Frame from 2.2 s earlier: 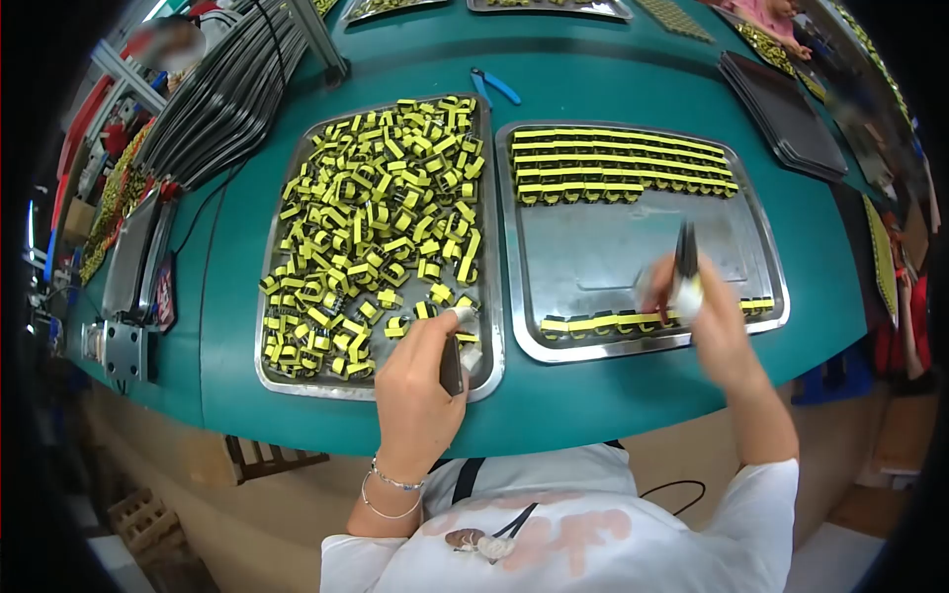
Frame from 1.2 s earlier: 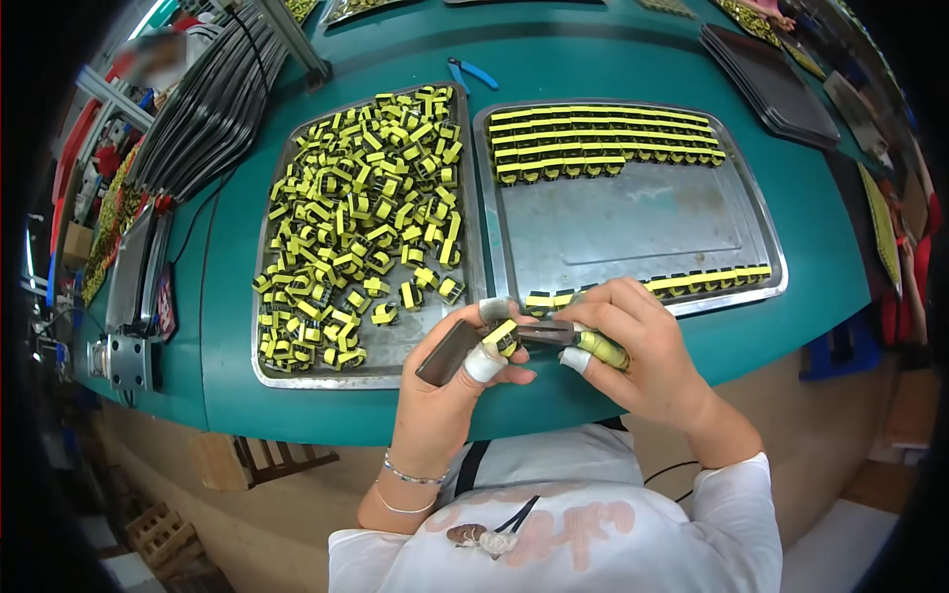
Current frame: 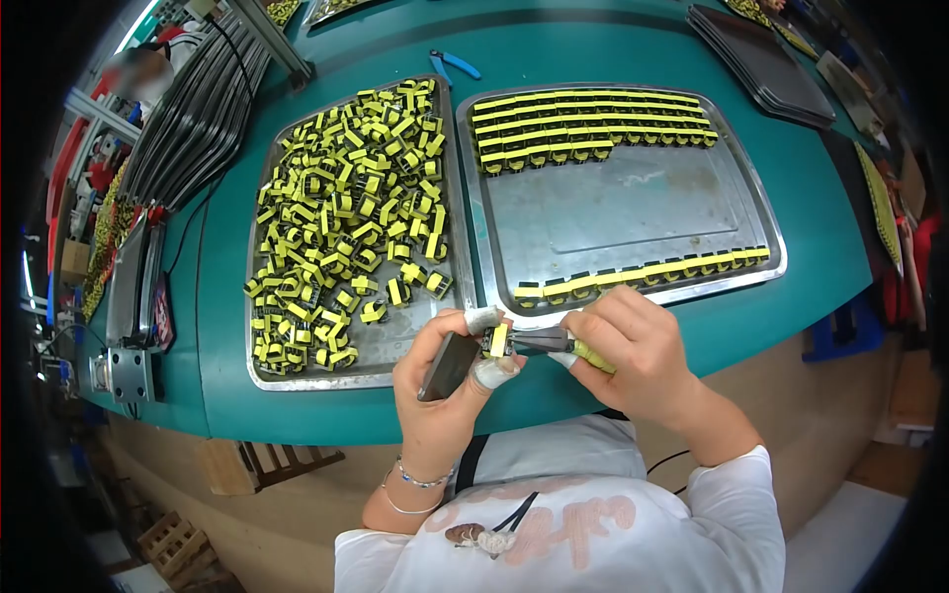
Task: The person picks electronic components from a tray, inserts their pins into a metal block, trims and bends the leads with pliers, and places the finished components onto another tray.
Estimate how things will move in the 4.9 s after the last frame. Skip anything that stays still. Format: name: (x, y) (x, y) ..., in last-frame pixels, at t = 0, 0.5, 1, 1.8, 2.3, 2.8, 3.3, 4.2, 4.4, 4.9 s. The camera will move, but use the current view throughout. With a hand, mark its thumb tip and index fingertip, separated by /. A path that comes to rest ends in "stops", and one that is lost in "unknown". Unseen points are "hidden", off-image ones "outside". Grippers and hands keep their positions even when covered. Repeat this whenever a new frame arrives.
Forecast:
pliers with yellow-wrapped handles: (568, 342) (567, 345) (572, 338) (573, 342) (575, 327) (549, 365) (543, 373) (526, 429) (521, 429) (644, 246)
flat dark metal block: (448, 366) (447, 366) (450, 366) (455, 373) (470, 376) (454, 360) (473, 371) hidden hidden (383, 349)
yellow and black component: (498, 339) (494, 335) (493, 337) (496, 342) (539, 363) (499, 361) (493, 371) hidden hidden (606, 242)
left hand: (513, 361)/(492, 318) (512, 355)/(488, 315) (512, 358)/(487, 315) (512, 360)/(483, 316) (506, 353)/(507, 313) (345, 371)/(453, 257) (391, 391)/(467, 256) (464, 366)/(521, 290) (474, 376)/(517, 305) (369, 339)/(371, 302)
right hand: (576, 355)/(570, 328) (566, 363)/(569, 332) (565, 360)/(578, 330) (567, 361)/(578, 331) (551, 370)/(527, 339) (520, 381)/(500, 337) (523, 388)/(506, 351) (525, 406)/(502, 394) (522, 413)/(500, 395) (639, 256)/(626, 221)

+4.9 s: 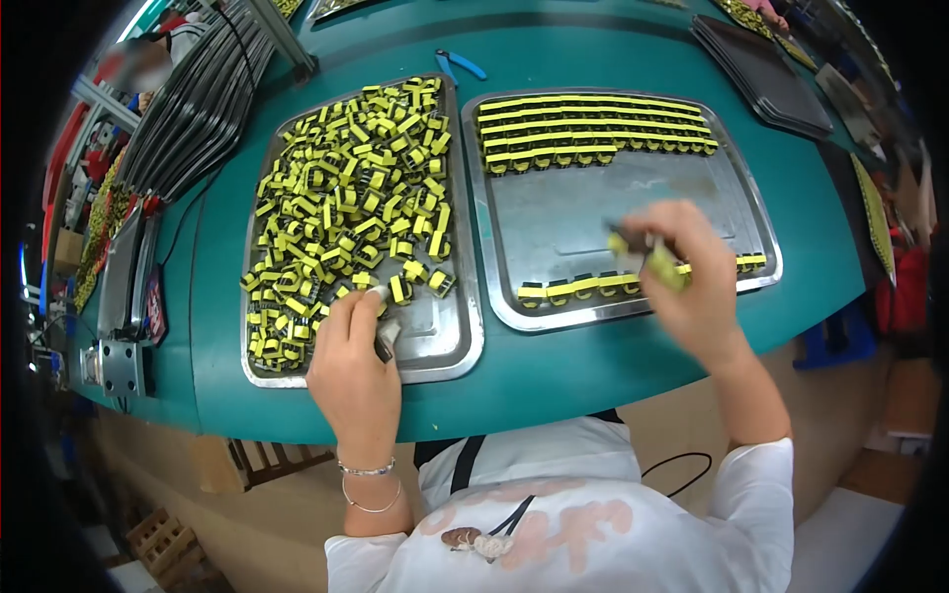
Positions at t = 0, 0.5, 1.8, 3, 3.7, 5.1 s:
pliers with yellow-wrapped handles: (649, 249) (624, 143) (565, 323) (567, 344) (576, 328) (533, 362)
flat dark metal block: (384, 347) (359, 348) (442, 346) (448, 357) (443, 358) (477, 361)
yellow and black component: (618, 243) hidden (625, 153) stops
yellow and black component: (378, 295) (406, 321) (500, 330) (500, 333) (492, 325) hidden
left hand: (370, 336)/(374, 298) (398, 326)/(389, 287) (491, 334)/(497, 297) (516, 355)/(491, 308) (500, 338)/(476, 295) (399, 382)/(470, 246)
right hand: (644, 259)/(634, 224) (631, 160)/(630, 138) (577, 337)/(573, 314) (572, 360)/(574, 335) (564, 351)/(572, 318) (518, 378)/(507, 345)

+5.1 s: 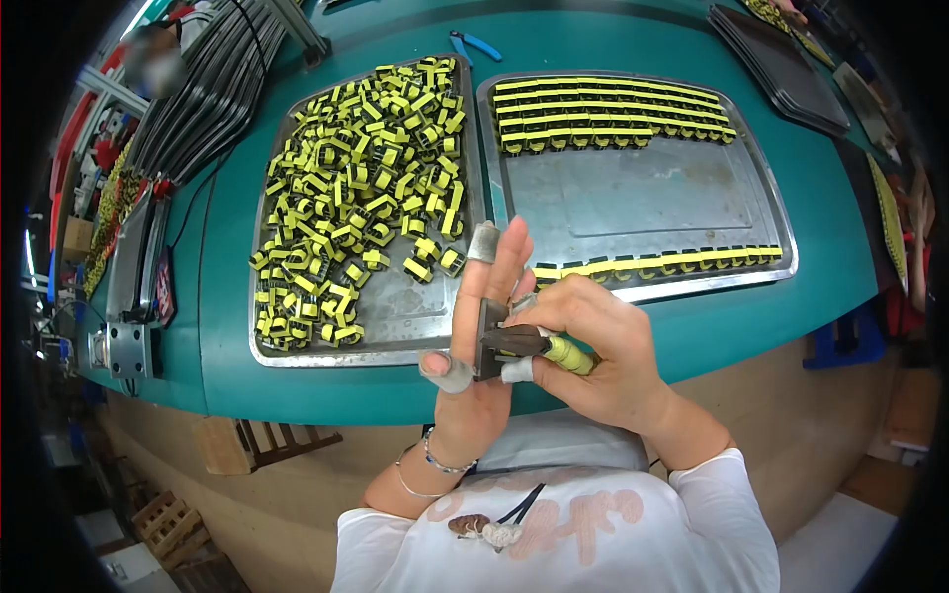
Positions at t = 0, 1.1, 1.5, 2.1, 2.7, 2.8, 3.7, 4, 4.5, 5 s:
pliers with yellow-wrapped handles: (546, 344) (542, 162) (505, 152) (567, 256) (562, 246) (559, 250) (568, 277) (563, 263) (564, 261) (558, 272)
flat dark metal block: (488, 339) (421, 300) (380, 289) (416, 254) (437, 255) (438, 257) (449, 275) (434, 272) (429, 275) (430, 282)
yellow and black component: hidden (536, 173) (528, 166) (518, 157) stops
yellow and black component: (417, 270) (414, 274) (433, 260) (475, 231) (488, 239) (489, 242) (505, 269) (490, 253) (479, 243) (479, 247)
left hand: (405, 358)/(484, 223) (416, 302)/(407, 257) (411, 270)/(392, 234) (453, 241)/(463, 214) (467, 256)/(476, 222) (472, 253)/(478, 221) (494, 279)/(503, 248) (495, 273)/(478, 240) (501, 270)/(470, 231) (506, 274)/(471, 237)
right hand: (530, 361)/(519, 325) (552, 180)/(536, 146) (518, 158)/(511, 140) (573, 276)/(551, 231) (574, 264)/(562, 230) (571, 267)/(559, 233) (580, 294)/(568, 255) (572, 279)/(564, 242) (572, 274)/(569, 246) (569, 288)/(571, 264)

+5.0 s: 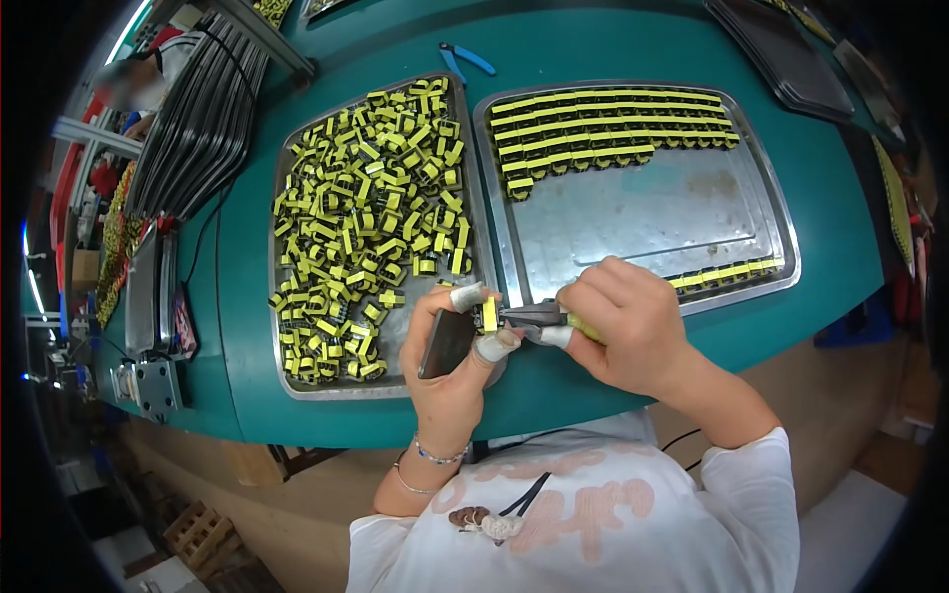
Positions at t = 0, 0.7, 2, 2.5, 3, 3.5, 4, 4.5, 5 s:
pliers with yellow-wrapped handles: (562, 316) (569, 308) (530, 352) (526, 356) (515, 365) (547, 411) (560, 183) (543, 179) (561, 307)
flat dark metal block: (446, 344) (435, 340) (455, 356) (460, 357) (470, 337) (462, 340) (457, 342) (433, 344) (441, 345)
yellow and black component: (488, 314) (532, 325) (491, 352) (505, 364) (518, 376) (532, 388) (539, 307) (543, 238) (545, 184)
yellow and black component: (463, 301) (463, 301) (463, 301) (463, 301) (463, 301) (463, 301) (459, 304) (462, 310) (488, 316)
left hand: (514, 332)/(480, 298) (367, 327)/(442, 276) (380, 378)/(445, 244) (390, 383)/(456, 250) (393, 339)/(497, 253) (495, 335)/(508, 295) (448, 334)/(454, 299) (462, 333)/(439, 291) (481, 335)/(484, 292)
right hand: (573, 328)/(573, 310) (539, 348)/(525, 309) (513, 372)/(492, 339) (513, 369)/(491, 341) (521, 374)/(492, 343) (550, 385)/(524, 369) (574, 199)/(568, 175) (555, 191)/(550, 171) (571, 324)/(561, 300)

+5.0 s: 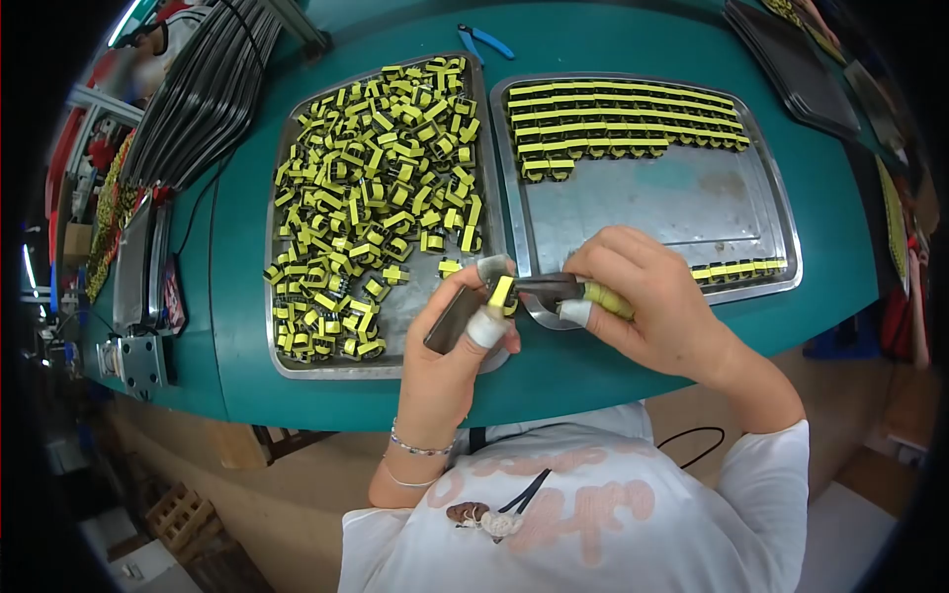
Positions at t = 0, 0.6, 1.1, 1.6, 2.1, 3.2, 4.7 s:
pliers with yellow-wrapped handles: (578, 288) (568, 315) (572, 313) (584, 314) (581, 318) (594, 315) (578, 347)
flat dark metal block: (454, 320) (468, 334) (465, 331) (469, 329) (462, 340) (487, 335) (506, 337)
yellow and black component: (503, 294) (503, 311) (516, 314) (523, 309) (512, 308) (538, 308) (538, 337)
left hand: (498, 311)/(500, 268) (527, 330)/(508, 277) (508, 314)/(518, 289) (519, 325)/(513, 282) (528, 329)/(498, 294) (541, 322)/(519, 289) (429, 336)/(508, 227)
right hand: (587, 307)/(580, 280) (577, 327)/(571, 304) (584, 319)/(579, 304) (593, 325)/(584, 298) (582, 333)/(577, 300) (596, 327)/(603, 307) (562, 356)/(538, 316)

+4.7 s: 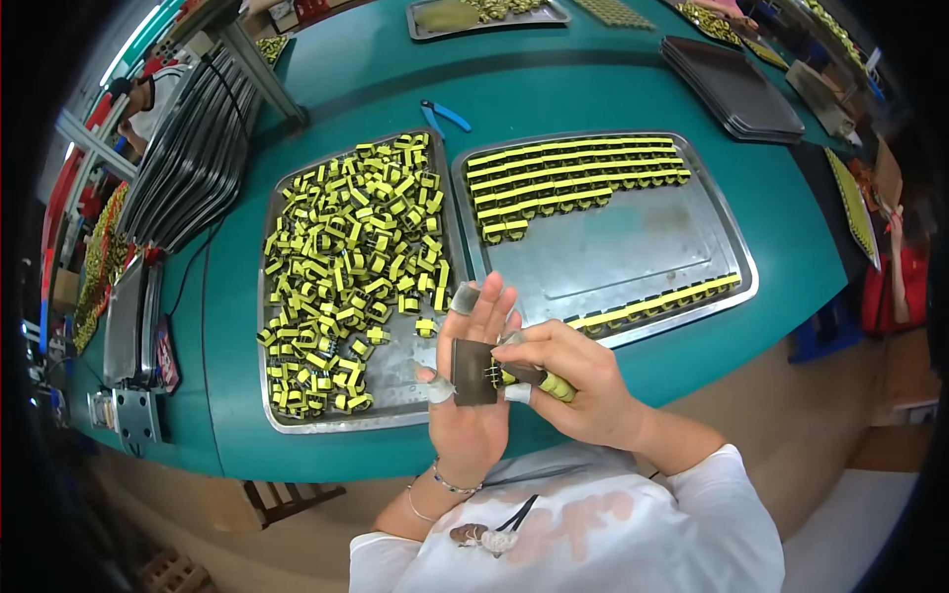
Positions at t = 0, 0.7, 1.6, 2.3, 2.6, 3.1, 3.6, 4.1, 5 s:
pliers with yellow-wrapped handles: (540, 378) (539, 380) (535, 435) (622, 198) (537, 224) (582, 249) (562, 353) (560, 340) (563, 357)
flat dark metal block: (474, 372) (484, 375) hidden (442, 371) (446, 370) (433, 375) (453, 375) (451, 371) (462, 383)
yellow and black component: (503, 372) (506, 375) hidden hidden hidden (540, 225) stops
yellow and black component: (426, 328) (426, 328) (426, 328) (436, 336) (442, 349) (471, 354) (487, 358) (494, 352) (502, 367)
left hand: (409, 372)/(470, 283) (431, 376)/(469, 284) (510, 372)/(535, 333) (437, 367)/(433, 324) (440, 370)/(440, 334) (470, 358)/(462, 316) (513, 369)/(488, 324) (494, 356)/(494, 319) (510, 378)/(499, 343)
right hand: (529, 389)/(501, 354) (526, 392)/(515, 361) (544, 417)/(525, 408) (623, 212)/(620, 187) (551, 231)/(541, 215) (579, 271)/(568, 241) (575, 368)/(566, 339) (574, 354)/(564, 327) (575, 366)/(569, 343)

